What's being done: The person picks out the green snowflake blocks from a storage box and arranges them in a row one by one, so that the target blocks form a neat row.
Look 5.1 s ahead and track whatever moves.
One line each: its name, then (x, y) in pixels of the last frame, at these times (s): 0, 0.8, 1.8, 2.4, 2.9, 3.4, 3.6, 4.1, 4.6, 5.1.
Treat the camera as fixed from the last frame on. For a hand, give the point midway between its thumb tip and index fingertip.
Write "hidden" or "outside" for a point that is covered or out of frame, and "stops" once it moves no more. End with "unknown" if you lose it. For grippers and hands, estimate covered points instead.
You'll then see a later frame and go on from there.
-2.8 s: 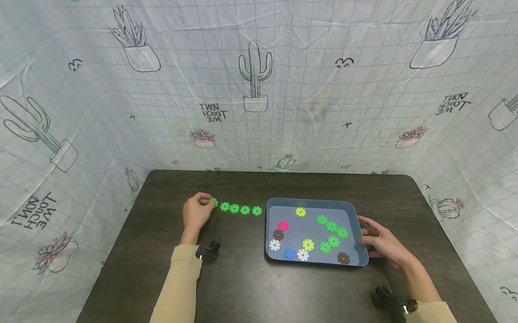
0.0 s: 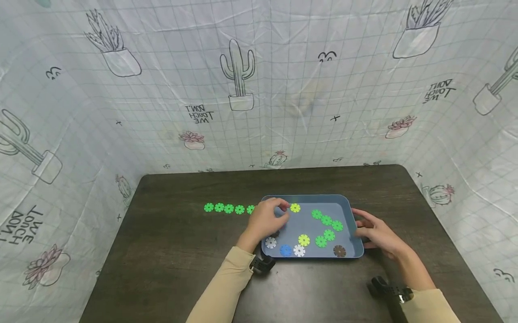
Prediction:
green snowflake block: (321, 241) (321, 241) (319, 238) (320, 238) (310, 240) (301, 228) (296, 223) (279, 216) (262, 210) (239, 207)
left hand: (297, 210) (326, 227) (332, 239) (330, 237) (322, 232) (310, 222) (304, 218) (287, 211) (269, 206) (246, 201)

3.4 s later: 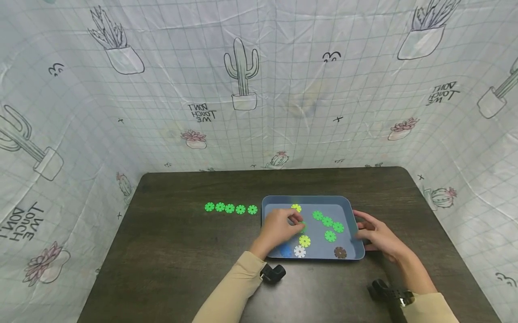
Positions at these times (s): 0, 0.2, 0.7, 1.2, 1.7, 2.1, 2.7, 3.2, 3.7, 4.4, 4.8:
green snowflake block: (302, 229) (297, 224) (280, 217) (263, 210) (240, 207) (221, 204) (200, 206) stops
left hand: (311, 223) (306, 219) (289, 212) (270, 206) (247, 201) (230, 199) (207, 201) (206, 202) (207, 201) (218, 200) (239, 203)

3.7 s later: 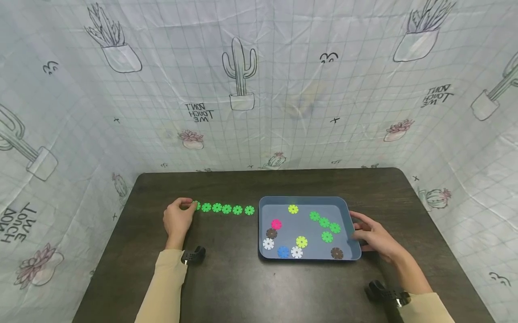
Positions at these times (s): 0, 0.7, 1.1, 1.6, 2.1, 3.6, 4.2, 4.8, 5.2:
left hand: (204, 202) (215, 201) (236, 203) (256, 204) (277, 207) (336, 231) (337, 235) (334, 232) (328, 230)

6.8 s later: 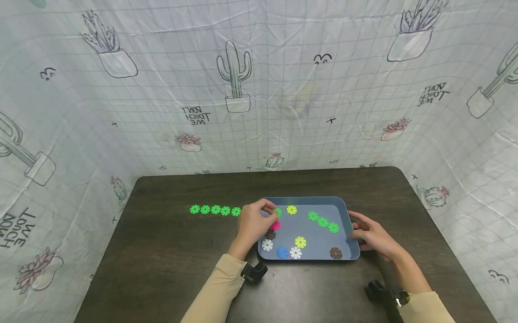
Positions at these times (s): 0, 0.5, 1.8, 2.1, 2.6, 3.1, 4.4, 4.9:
green snowflake block: (278, 213) (259, 205) (213, 204) (199, 204) (185, 205) stops
left hand: (284, 210) (267, 203) (220, 200) (206, 201) (192, 203) (191, 204) (210, 198) (237, 195)

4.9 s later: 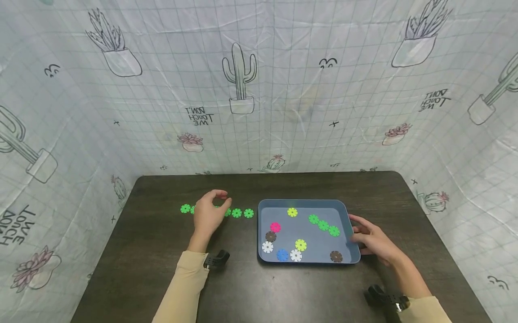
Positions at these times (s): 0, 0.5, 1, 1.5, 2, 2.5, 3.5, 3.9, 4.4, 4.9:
green snowflake block: (313, 219) (313, 219) (313, 219) (313, 219) (313, 219) (315, 219) (313, 219) (307, 215) (292, 209) (270, 203)
left hand: (238, 196) (270, 197) (302, 206) (317, 212) (322, 214) (323, 218) (320, 216) (314, 212) (300, 208) (278, 201)

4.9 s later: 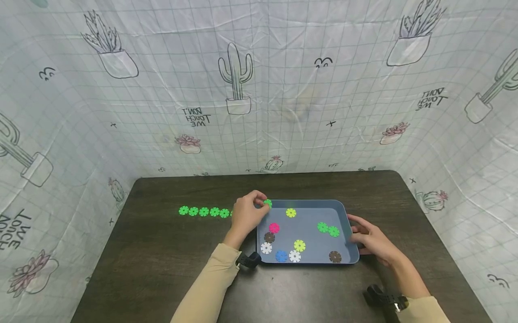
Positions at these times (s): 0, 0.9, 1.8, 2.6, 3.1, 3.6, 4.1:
green snowflake block: (268, 204) (215, 197) (171, 206) (175, 209) stops
left hand: (276, 202) (224, 195) (178, 203) (181, 204) (196, 197) (233, 196) (262, 193)

